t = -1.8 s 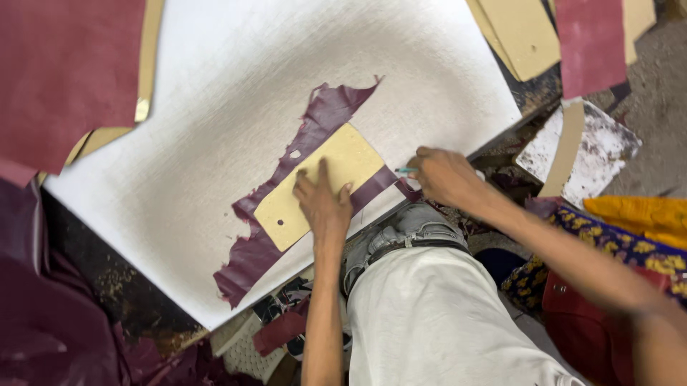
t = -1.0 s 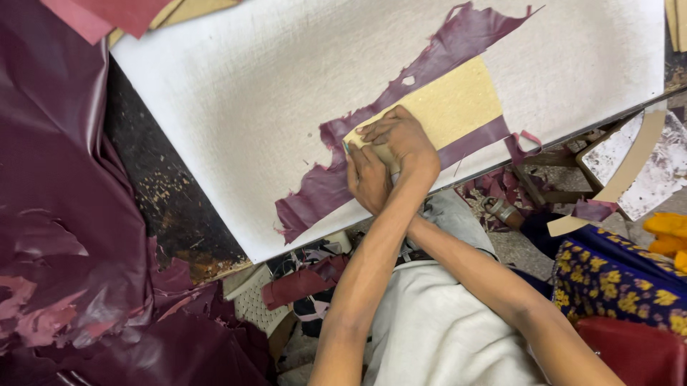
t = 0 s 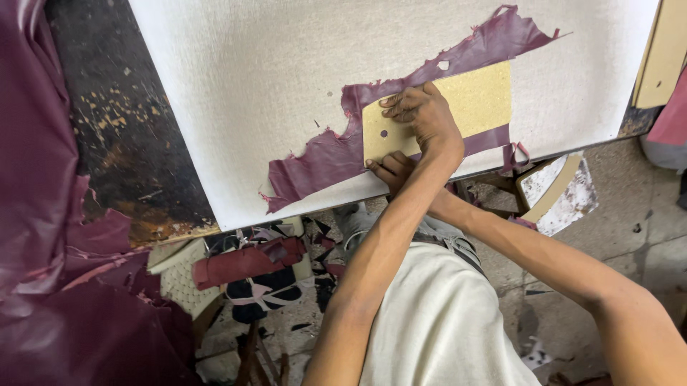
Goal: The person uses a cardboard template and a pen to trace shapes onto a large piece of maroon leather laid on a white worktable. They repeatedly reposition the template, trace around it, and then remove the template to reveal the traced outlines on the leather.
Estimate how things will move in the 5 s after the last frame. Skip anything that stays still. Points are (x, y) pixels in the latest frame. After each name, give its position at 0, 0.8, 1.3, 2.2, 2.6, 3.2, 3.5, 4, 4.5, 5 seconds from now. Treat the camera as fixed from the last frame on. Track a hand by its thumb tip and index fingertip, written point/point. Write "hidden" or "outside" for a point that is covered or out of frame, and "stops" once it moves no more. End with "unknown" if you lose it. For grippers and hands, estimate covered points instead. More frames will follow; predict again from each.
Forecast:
teal pen-like cutter: hidden hidden (509, 108) (641, 94) (651, 122) (663, 159) (601, 169) (601, 175) (665, 154) (614, 159)
wide cardboard template: (438, 114) (414, 118) (414, 132) (555, 141) (589, 114) (583, 119) (571, 126) (554, 139) (594, 127) (612, 5)
wide cut leather panel: hidden hidden (470, 103) (591, 78) (602, 102) (627, 60) (624, 57) (619, 60) (644, 53) (644, 63)
short maroon leather offcut: (483, 140) (483, 140) (483, 140) (483, 140) hidden hidden hidden (592, 156) (685, 154) (635, 151)
left hand: (408, 106)/(402, 97) (399, 126)/(402, 83) (409, 142)/(408, 113) (458, 119)/(462, 103) (443, 172)/(442, 164) (528, 141)/(535, 125) (603, 129)/(623, 97) (586, 130)/(609, 97) (590, 122)/(607, 88) (593, 133)/(606, 102)
right hand: (390, 189)/(371, 161) (506, 139)/(499, 121) (517, 116)/(505, 112) (619, 93)/(622, 100) (599, 63)/(597, 71) (652, 139)/(649, 137) (606, 143)/(610, 138) (599, 150)/(602, 148) (646, 141)/(651, 144) (599, 149)/(603, 156)

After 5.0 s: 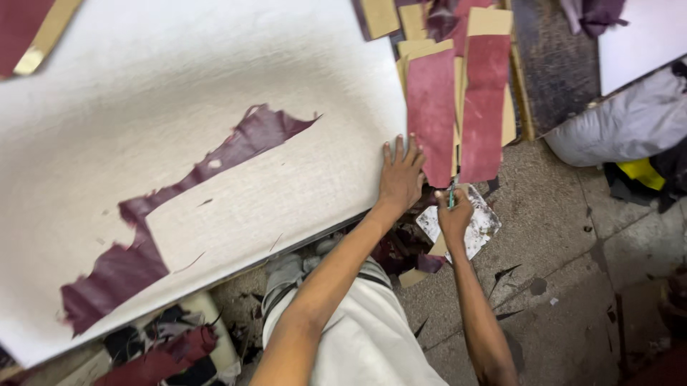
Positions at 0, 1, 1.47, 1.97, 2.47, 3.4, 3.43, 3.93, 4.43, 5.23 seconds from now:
teal pen-like cutter: (451, 196) (448, 246) (398, 225) (127, 277) (261, 260) (439, 237) (437, 231) (465, 12) outside outside
wide cardboard template: (404, 71) hidden hidden hidden hidden hidden hidden hidden hidden (358, 78)
small ragged maroon leather scrap: (188, 182) (188, 182) (188, 182) (177, 182) (167, 189) hidden hidden hidden hidden hidden
short maroon leather offcut: (432, 196) (431, 253) hidden hidden hidden hidden hidden hidden hidden hidden
large ragged maroon leather piece: (443, 18) (443, 18) (443, 18) (443, 18) (443, 18) (443, 18) (443, 18) outside outside outside
left hand: (419, 179)/(420, 150) (434, 153)/(436, 119) (203, 242)/(174, 219) (110, 296)/(82, 288) (119, 284)/(99, 284) outside outside (322, 319)/(364, 293) (242, 290)/(235, 272) (226, 186)/(157, 138)
right hand: (436, 189)/(441, 195) (431, 233)/(435, 240) (394, 213)/(392, 219) (141, 272)/(125, 268) (184, 239)/(178, 230) (431, 243)/(435, 237) (429, 235)/(435, 229) (432, 13)/(468, 6) outside outside

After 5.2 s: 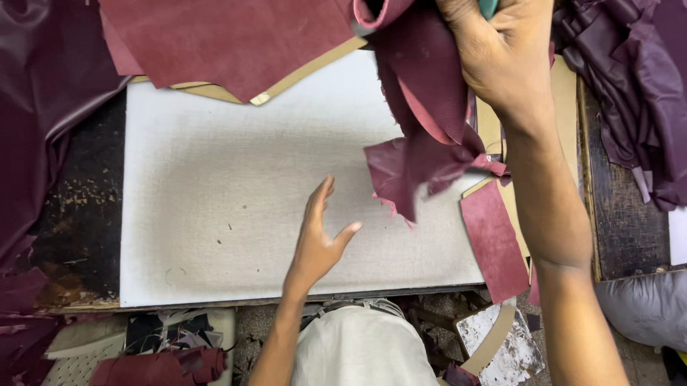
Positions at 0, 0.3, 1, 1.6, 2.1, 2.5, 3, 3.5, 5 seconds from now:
teal pen-like cutter: (488, 7) (463, 91) (435, 182) (492, 247) (503, 213) (408, 213) (478, 236) (469, 253) (449, 260)
wide cut leather panel: (494, 240) (494, 240) (494, 240) (481, 229) (505, 216) (441, 237) stops
large ragged maroon leather piece: (424, 91) (374, 126) (272, 198) (290, 211) (290, 214) (275, 202) (277, 202) (243, 196) (270, 206)
left hand: (360, 225)/(330, 177) (399, 163)/(376, 135) (159, 186)/(152, 174) (218, 239)/(214, 227) (195, 282)/(167, 279) (132, 259)/(130, 254) (121, 256)/(116, 245) (112, 283)/(113, 274) (194, 244)/(172, 237)

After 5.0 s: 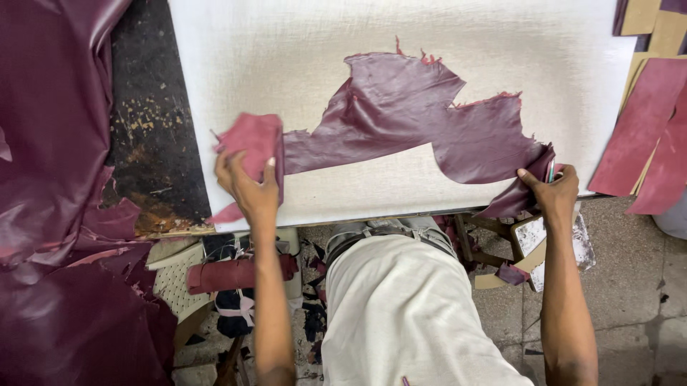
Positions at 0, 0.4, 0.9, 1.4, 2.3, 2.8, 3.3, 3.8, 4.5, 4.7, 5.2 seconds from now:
teal pen-like cutter: (551, 172) (543, 165) (534, 156) (525, 147) (538, 201) (618, 184) (609, 161) (628, 156) (660, 37) (666, 32) outside
wide cut leather panel: (638, 127) (638, 127) (638, 127) (638, 127) (638, 127) (663, 123) (669, 108) (669, 99) outside stops
large ragged maroon leather piece: (429, 123) (434, 117) (350, 135) (370, 140) (376, 143) (377, 139) (364, 138) (365, 137) (370, 141) (381, 137) (371, 137)
left hand: (271, 164)/(247, 158) (241, 126)/(234, 123) (176, 204)/(150, 213) (356, 162)/(351, 138) (514, 189)/(514, 154) (395, 180)/(382, 153) (390, 178)/(385, 158) (390, 177)/(381, 156) (438, 170)/(428, 138) (505, 177)/(494, 140) (461, 166)/(461, 134)
right hand: (521, 171)/(545, 173) (516, 159)/(522, 158) (481, 138)/(485, 132) (500, 145)/(504, 148) (535, 177)/(519, 180) (581, 185)/(633, 180) (578, 161)/(640, 154) (592, 161)/(664, 145) (626, 45)/(669, 37) (627, 35)/(675, 23) unknown

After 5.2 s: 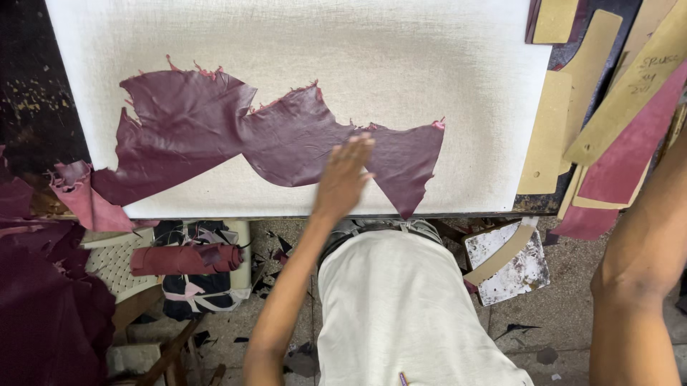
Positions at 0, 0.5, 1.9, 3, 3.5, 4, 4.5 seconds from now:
teal pen-like cutter: (613, 75) (634, 119) (438, 171) hidden (370, 156) (450, 159) (423, 166)
long narrow cardboard template: (567, 56) (547, 78) (343, 157) (348, 154) (351, 156) (342, 158) (342, 158)
left hand: (372, 171)/(370, 137) (272, 181)/(261, 161) (260, 183)/(261, 168) (331, 209)/(314, 173) (327, 207)/(317, 171) (346, 195)/(343, 163) (393, 193)/(417, 147)

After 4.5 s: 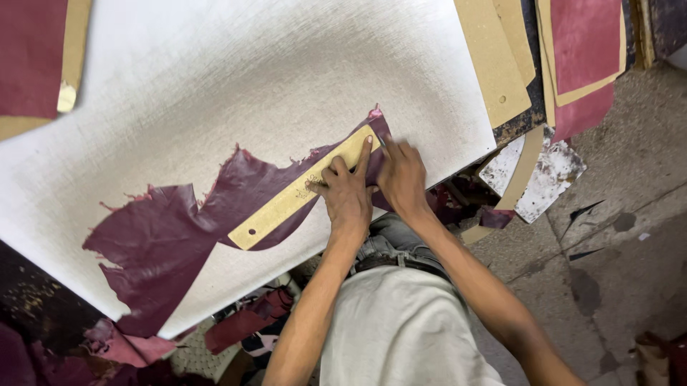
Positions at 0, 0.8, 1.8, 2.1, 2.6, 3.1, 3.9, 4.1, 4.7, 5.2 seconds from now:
teal pen-like cutter: (384, 150) (290, 263) (306, 228) (311, 218) (441, 109) (402, 131) (398, 128) (407, 140) (408, 148) (495, 182)
long narrow cardboard template: (305, 188) (315, 177) (322, 176) (328, 169) (306, 186) (325, 208) (327, 212) (336, 211) (355, 203) (415, 142)
long cut maroon leather strip: hidden hidden hidden hidden hidden (312, 178) (315, 193) (327, 202) (330, 204) (409, 123)
left hand: (373, 189)/(368, 136) (264, 214)/(287, 192) (269, 211)/(307, 178) (286, 189)/(313, 171) (269, 207)/(293, 183) (307, 242)/(291, 223) (257, 246)/(253, 241) (268, 249)/(267, 257) (278, 249)/(282, 246) (312, 164)/(312, 149)
right hand: (391, 158)/(386, 137) (286, 265)/(278, 250) (285, 251)/(261, 237) (285, 247)/(264, 240) (426, 137)/(401, 130) (401, 139)/(397, 130) (384, 142)/(393, 137) (392, 154)/(401, 147) (393, 157)/(402, 152) (498, 151)/(491, 145)

